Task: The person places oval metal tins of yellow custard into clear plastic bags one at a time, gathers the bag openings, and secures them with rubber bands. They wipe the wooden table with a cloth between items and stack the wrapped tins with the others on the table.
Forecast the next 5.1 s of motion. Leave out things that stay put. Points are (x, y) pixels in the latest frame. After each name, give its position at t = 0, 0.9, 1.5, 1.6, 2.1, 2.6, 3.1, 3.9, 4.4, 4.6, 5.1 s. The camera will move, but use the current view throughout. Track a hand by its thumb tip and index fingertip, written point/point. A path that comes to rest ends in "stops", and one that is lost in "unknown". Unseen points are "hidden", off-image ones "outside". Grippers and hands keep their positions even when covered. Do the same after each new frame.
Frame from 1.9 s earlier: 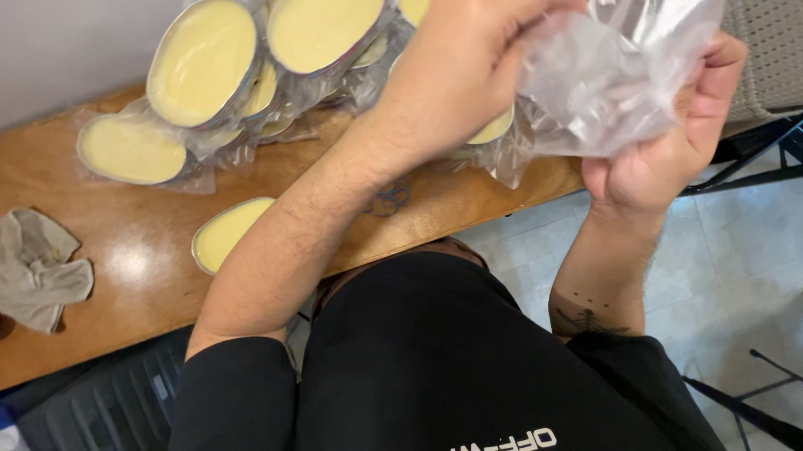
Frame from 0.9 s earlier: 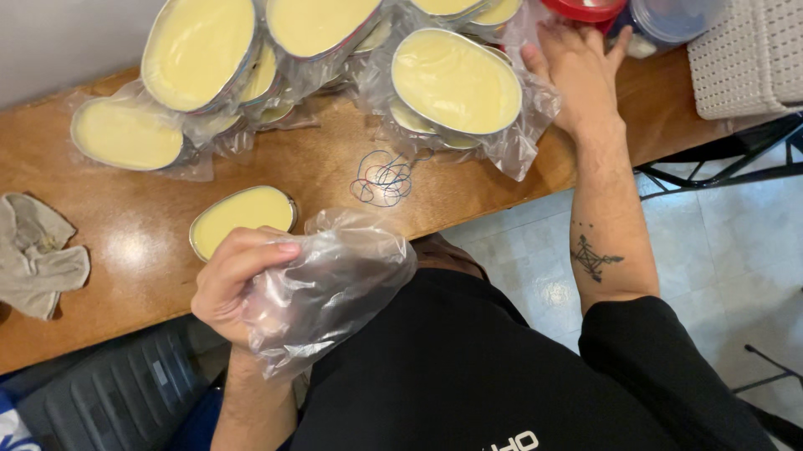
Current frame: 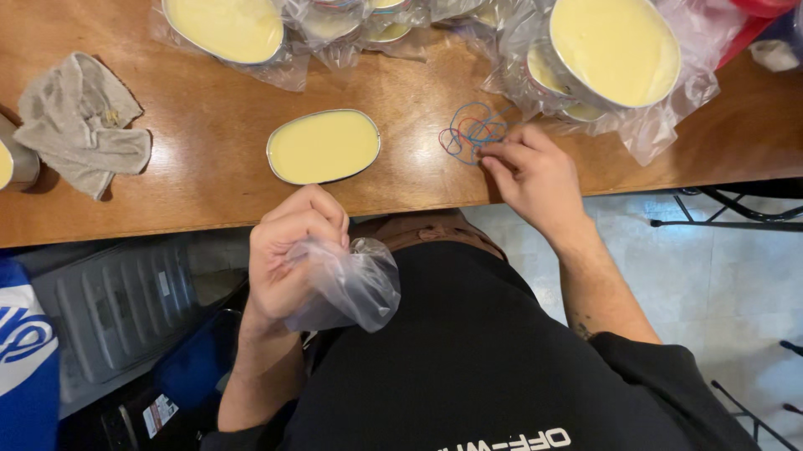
clear plastic bag: (348, 284) (272, 300) (275, 295) (274, 295) (272, 296) (270, 300) (271, 298) (270, 293) (276, 298) (271, 299) (282, 294)
tangle of blue and red rubber bands: (473, 133) (448, 118) (452, 118) (452, 118) (452, 118) (445, 113) (453, 127) (437, 113) (439, 108) (430, 116) (443, 120)
left hand: (336, 259)/(338, 256) (260, 281)/(269, 272) (265, 274)/(274, 267) (264, 273)/(272, 267) (262, 276)/(271, 269) (258, 278)/(267, 271) (262, 278)/(271, 270) (261, 272)/(270, 264) (265, 279)/(275, 271) (260, 280)/(272, 270) (279, 271)/(286, 264)
right hand: (484, 161)/(485, 148) (485, 108)/(478, 84) (496, 142)/(501, 138) (508, 135)/(516, 127) (466, 147)/(471, 135) (480, 132)/(488, 132) (497, 94)/(488, 79) (475, 125)/(476, 119) (436, 100)/(444, 93) (441, 91)/(450, 95) (495, 87)/(502, 95)

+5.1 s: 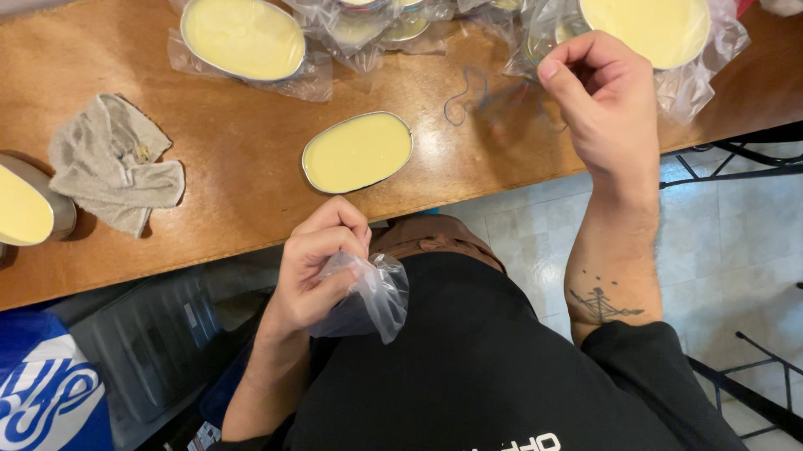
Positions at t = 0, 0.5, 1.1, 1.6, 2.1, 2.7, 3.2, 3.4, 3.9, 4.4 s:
clear plastic bag: (365, 296) (429, 290) (417, 291) (455, 287) (382, 321) (417, 249) (402, 192) (390, 164) (370, 173) (362, 151)
tangle of blue and red rubber bands: (499, 100) (502, 116) stops
blue rubber band: hidden (476, 86) (444, 81) (539, 74) (479, 177) (501, 163) (488, 156) (471, 141) (473, 124) hidden
left hand: (359, 274)/(363, 266) (433, 272)/(426, 266) (412, 276)/(407, 271) (441, 272)/(440, 261) (371, 249)/(387, 256) (406, 227)/(422, 225) (268, 227)/(332, 151) (314, 209)/(231, 140) (282, 201)/(208, 167) (312, 212)/(277, 129)
right hand: (548, 60)/(555, 67) (566, 67)/(572, 69) (454, 82)/(459, 75) (548, 96)/(547, 44) (543, 151)/(529, 143) (498, 237)/(472, 158) (474, 164)/(500, 111) (463, 152)/(493, 110) (466, 131)/(497, 95) (442, 160)/(424, 108)

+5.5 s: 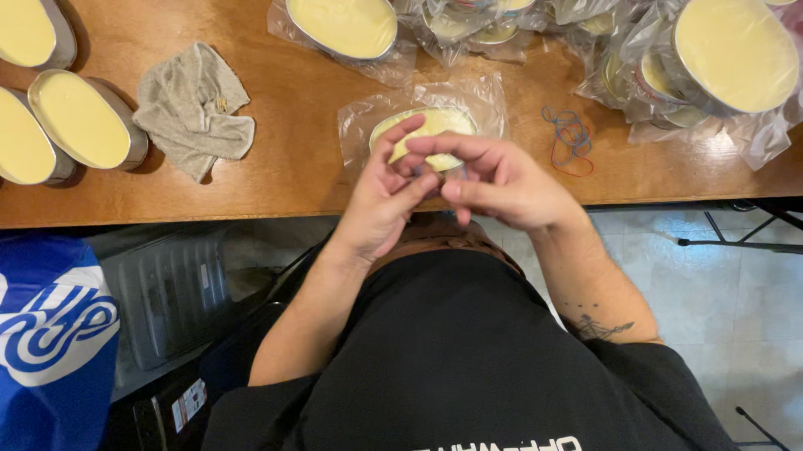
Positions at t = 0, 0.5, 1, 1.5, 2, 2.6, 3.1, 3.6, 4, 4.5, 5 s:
oval metal tin of yellow custard: (424, 135) (424, 135) (424, 135) (425, 141) (424, 140) (424, 140) (416, 142) (378, 117) (321, 44) (321, 5) outside
clear plastic bag: (424, 123) (424, 123) (424, 123) (424, 136) (421, 135) (413, 139) (393, 145) (352, 120) (298, 51) (304, 16) (326, 8)
blue rubber band: (442, 179) (421, 155) (424, 173) hidden hidden hidden hidden hidden hidden hidden hidden
grey-beige cloth: (193, 110) (193, 110) (193, 110) (193, 110) (193, 110) (193, 110) (184, 92) (141, 17) (133, 10) (137, 12) (205, 79)
left hand: (428, 181)/(419, 119) (356, 162)/(356, 130) (380, 173)/(377, 122) (376, 172)/(378, 128) (388, 188)/(369, 165) (300, 154)/(291, 147) (245, 77)/(213, 40) outside outside outside (269, 86)/(237, 42)
right hand: (457, 186)/(424, 149) (495, 126)/(476, 106) (481, 150)/(462, 109) (483, 140)/(465, 110) (477, 173)/(481, 149) (449, 173)/(445, 116) (425, 174)/(395, 112) (387, 150)/(352, 81) (345, 79)/(289, 3) (352, 44)/outside (364, 131)/(342, 70)

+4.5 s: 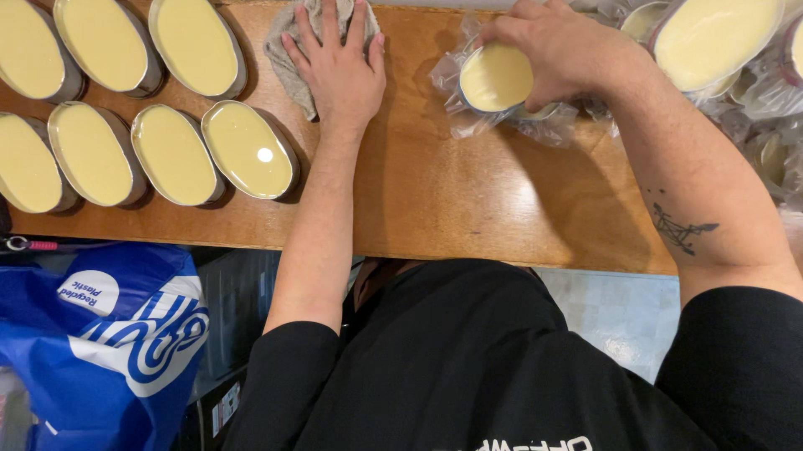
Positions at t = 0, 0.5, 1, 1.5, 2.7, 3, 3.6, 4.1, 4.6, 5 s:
oval metal tin of yellow custard: (248, 150) (248, 150) (248, 150) (248, 150) (250, 131) (250, 130) (288, 155) (435, 199) (563, 201) (610, 205)
clear plastic bag: (489, 79) (517, 77) stops
grey-beige cloth: (316, 53) (371, 121) (612, 189) (517, 170) (366, 100) stops
left hand: (380, 38)/outside (429, 134)/(409, 91) (651, 264)/(657, 214) (565, 218)/(569, 185) (291, 119)/(222, 135) (292, 125)/(211, 139) (329, 171)/(265, 161) (465, 225)/(422, 200) (576, 235)/(576, 186) (611, 239)/(638, 185)
right hand: (530, 109)/(481, 40) (573, 209)/(572, 154) (721, 237)/(736, 213) (713, 199)/(718, 202) (758, 186)/(752, 173) (758, 186)/(754, 173) (751, 190)/(746, 180) (801, 265)/(793, 266) outside outside

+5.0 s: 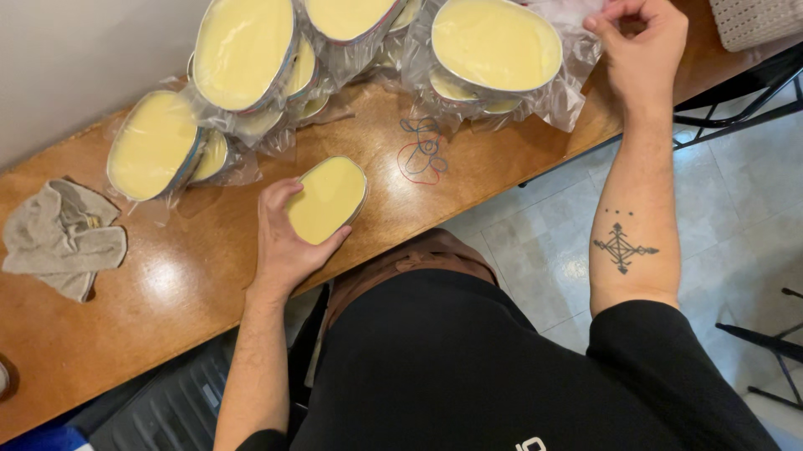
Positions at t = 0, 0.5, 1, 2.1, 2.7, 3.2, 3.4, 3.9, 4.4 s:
clear plastic bag: (585, 15) (655, 11) (371, 263) (280, 208) (303, 208) (314, 205) stops
tangle of blue and red rubber bands: (422, 150) (422, 150) (422, 150) (422, 150) (422, 150) (422, 150) (422, 150) (464, 135) (474, 147)
left hand: (343, 229)/(298, 185) (347, 241)/(305, 169) (378, 281)/(366, 245) (250, 244)/(240, 231) (284, 258)/(243, 209) (268, 253)/(223, 221) (270, 254)/(218, 221) (346, 260)/(300, 211) (474, 187)/(451, 126)
right hand: (592, 17)/(603, 14) outside (391, 223)/(382, 219) (375, 199)/(361, 178) (388, 187)/(363, 131) (437, 183)/(432, 163) (426, 184)/(425, 170) (486, 114)/(487, 115) (495, 113)/(489, 99)

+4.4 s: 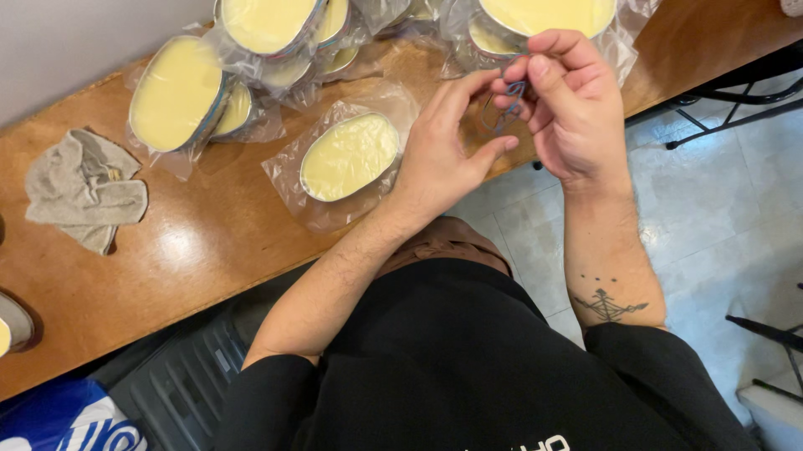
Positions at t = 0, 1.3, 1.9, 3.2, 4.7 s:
oval metal tin of yellow custard: (350, 157) (350, 157) (350, 157) (353, 151) (315, 147)
clear plastic bag: (344, 155) (344, 155) (344, 155) (349, 158) (324, 146)
tangle of blue and red rubber bands: (512, 103) (420, 146) hidden hidden hidden
blue rubber band: hidden (446, 134) (346, 161) hidden hidden
left hand: (514, 143)/(495, 73) (404, 134)/(409, 115) (287, 192)/(283, 167) (323, 198)/(309, 158) (324, 192)/(289, 122)
right hand: (543, 61)/(536, 46) (478, 140)/(478, 130) (409, 119)/(385, 107) (404, 131)/(369, 109) (434, 132)/(425, 111)

